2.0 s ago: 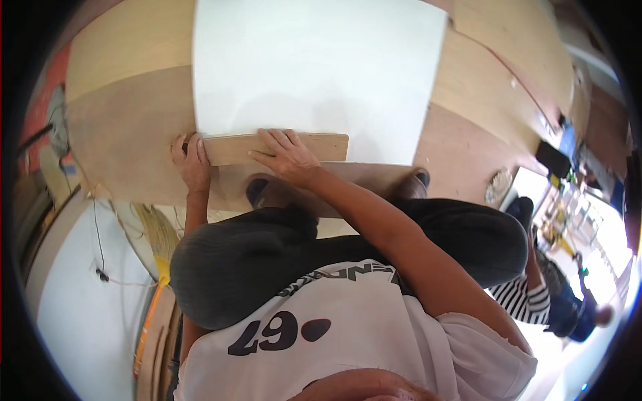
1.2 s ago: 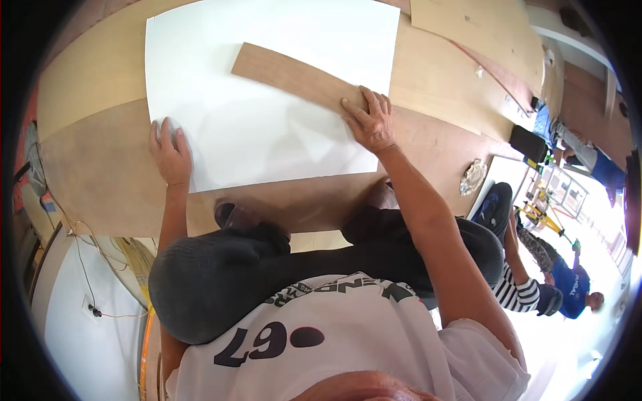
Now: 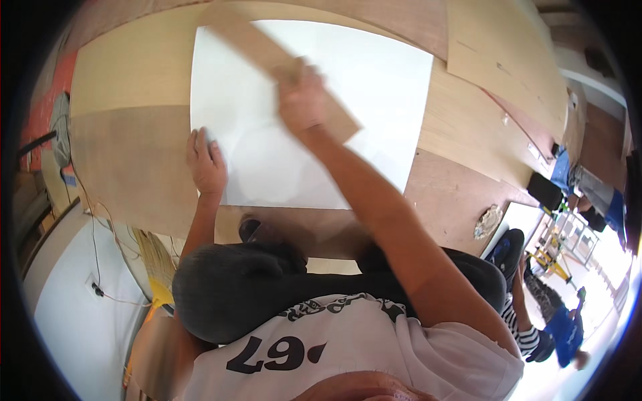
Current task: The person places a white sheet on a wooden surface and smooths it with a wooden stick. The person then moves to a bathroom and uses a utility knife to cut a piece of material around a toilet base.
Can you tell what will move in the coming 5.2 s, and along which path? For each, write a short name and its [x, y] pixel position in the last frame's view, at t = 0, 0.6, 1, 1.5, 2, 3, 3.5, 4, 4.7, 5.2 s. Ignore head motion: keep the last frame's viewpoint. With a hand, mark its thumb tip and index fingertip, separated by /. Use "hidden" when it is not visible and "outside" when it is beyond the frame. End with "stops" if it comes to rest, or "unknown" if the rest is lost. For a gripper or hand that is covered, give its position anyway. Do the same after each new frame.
flat wooden strip: [281, 68] [407, 120] [411, 122] [392, 99] [348, 73] [262, 58] [349, 122] [345, 121] [411, 103] [392, 86]
left hand: [215, 144]/[201, 130] [208, 142]/[198, 130] [208, 141]/[198, 129] [210, 142]/[202, 130] [212, 142]/[203, 130] [215, 143]/[202, 131] [210, 49]/[201, 35] [214, 28]/[215, 31] [204, 162]/[194, 157] [200, 145]/[195, 153]
right hand: [286, 86]/[283, 70] [393, 137]/[413, 126] [398, 146]/[412, 133] [377, 133]/[387, 116] [339, 120]/[342, 98] [273, 103]/[266, 84] [344, 158]/[356, 139] [341, 158]/[355, 139] [393, 135]/[412, 124] [391, 123]/[413, 111]

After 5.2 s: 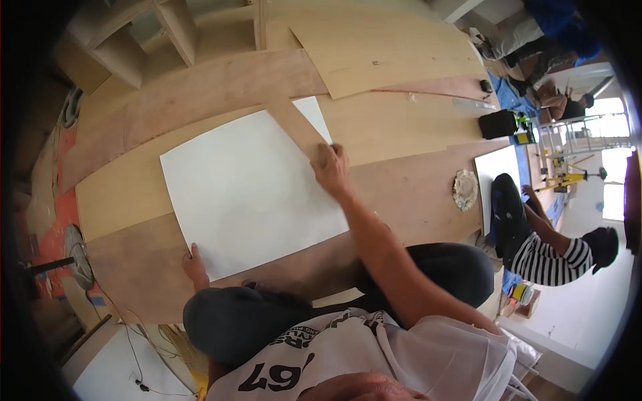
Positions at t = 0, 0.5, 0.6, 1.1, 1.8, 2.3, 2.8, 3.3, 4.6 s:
white laminated panel: [256, 190] [256, 190] [256, 190] [267, 190] [360, 170] [419, 243] [437, 209] outside outside
flat wooden strip: [304, 135] [375, 108] stops
left hand: [196, 244]/[196, 253] [190, 242]/[187, 251] [189, 242]/[190, 247] [182, 243]/[195, 244] [248, 160]/[244, 172] [394, 198]/[379, 184] [326, 180]/[317, 162] outside/[240, 393] outside
right hand: [316, 162]/[325, 144] [366, 173]/[372, 163] [354, 192]/[358, 188] [341, 193]/[343, 193] [432, 219]/[428, 218] [433, 308]/[422, 311] [431, 301]/[426, 302] [397, 315]/[400, 292] [424, 352]/[403, 310]

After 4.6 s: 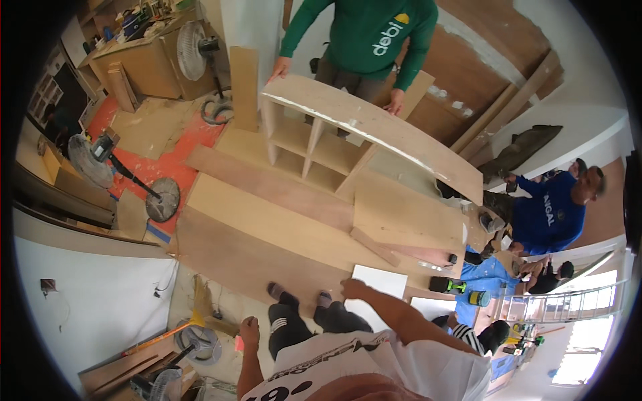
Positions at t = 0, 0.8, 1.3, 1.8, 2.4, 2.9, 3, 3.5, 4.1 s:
left hand: [255, 322]/[256, 324] [201, 288]/[202, 290] [191, 257]/[194, 259] [153, 222]/[157, 223] [116, 92]/[118, 94] [56, 73]/[60, 68] [51, 80]/[55, 75] [45, 141]/[45, 143] [68, 207]/[70, 208]
right hand: [340, 296]/[341, 287] [313, 254]/[318, 251] [238, 144]/[240, 141] [238, 151]/[243, 150] [167, 92]/[170, 93] [131, 93]/[133, 94] [132, 96]/[135, 97] [85, 137]/[87, 138] [63, 202]/[64, 208]

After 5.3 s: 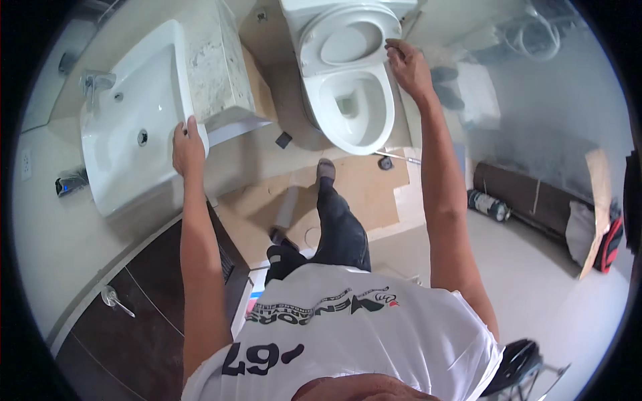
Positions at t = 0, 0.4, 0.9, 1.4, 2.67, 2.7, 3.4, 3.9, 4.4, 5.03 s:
white toilet lid: [348, 38] [348, 38] [348, 44] [351, 46] [340, 106] stops
left hand: [192, 119]/[182, 124] [196, 124]/[187, 136] [195, 126]/[189, 138] [192, 124]/[186, 137] [333, 277]/[333, 276] [342, 285]/[341, 284] [335, 264]/[336, 264] [352, 253]/[357, 251] [333, 253]/[333, 254] [322, 240]/[325, 237]
right hand: [387, 52]/[385, 45] outside outside outside [370, 178]/[365, 169] [366, 177]/[362, 169] [351, 172]/[351, 164] [310, 202]/[311, 189] [304, 203]/[298, 188] [319, 206]/[319, 197]

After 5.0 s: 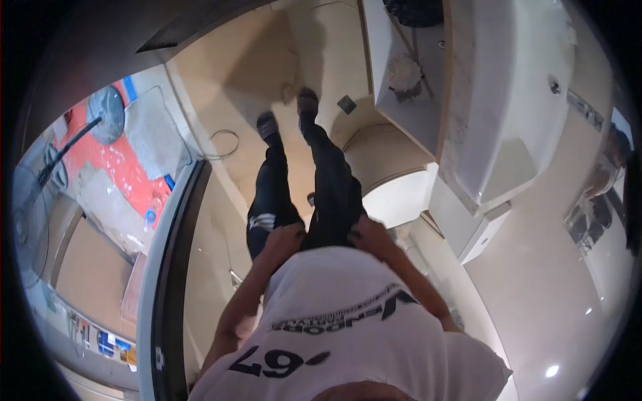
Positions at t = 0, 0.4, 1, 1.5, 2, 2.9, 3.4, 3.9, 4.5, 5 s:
yellow utility knife: hidden hidden hidden [420, 70] [397, 91] [342, 145] [370, 224] hidden hidden hidden
round white rag: [403, 72] [403, 72] [403, 67] [380, 53] stops
left hand: [302, 235]/[301, 232] [242, 115]/[235, 108] [262, 57]/[246, 49] unknown
right hand: [349, 238]/[356, 233] [354, 124]/[355, 127] [409, 72]/[418, 75] [419, 76]/[425, 70] [400, 63]/[403, 64] [343, 142]/[346, 140] [368, 217]/[371, 221] [257, 194]/[257, 196] [222, 199]/[222, 200] [227, 205]/[228, 206]

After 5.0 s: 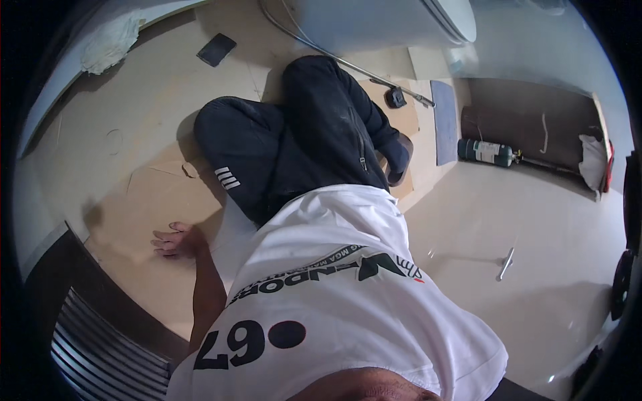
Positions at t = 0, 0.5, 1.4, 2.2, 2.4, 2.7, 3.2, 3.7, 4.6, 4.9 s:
yellow utility knife: hidden hidden outside [220, 44] [222, 40] [223, 46] [217, 48] [217, 40] [203, 9] [193, 10]
right hand: [395, 244]/[395, 242] [406, 241]/[401, 235] outside [219, 52]/[215, 39] [220, 49]/[220, 35] [222, 52]/[221, 38] [219, 52]/[216, 40] [219, 47]/[216, 35] [211, 13]/[207, 6] [201, 13]/[200, 6]

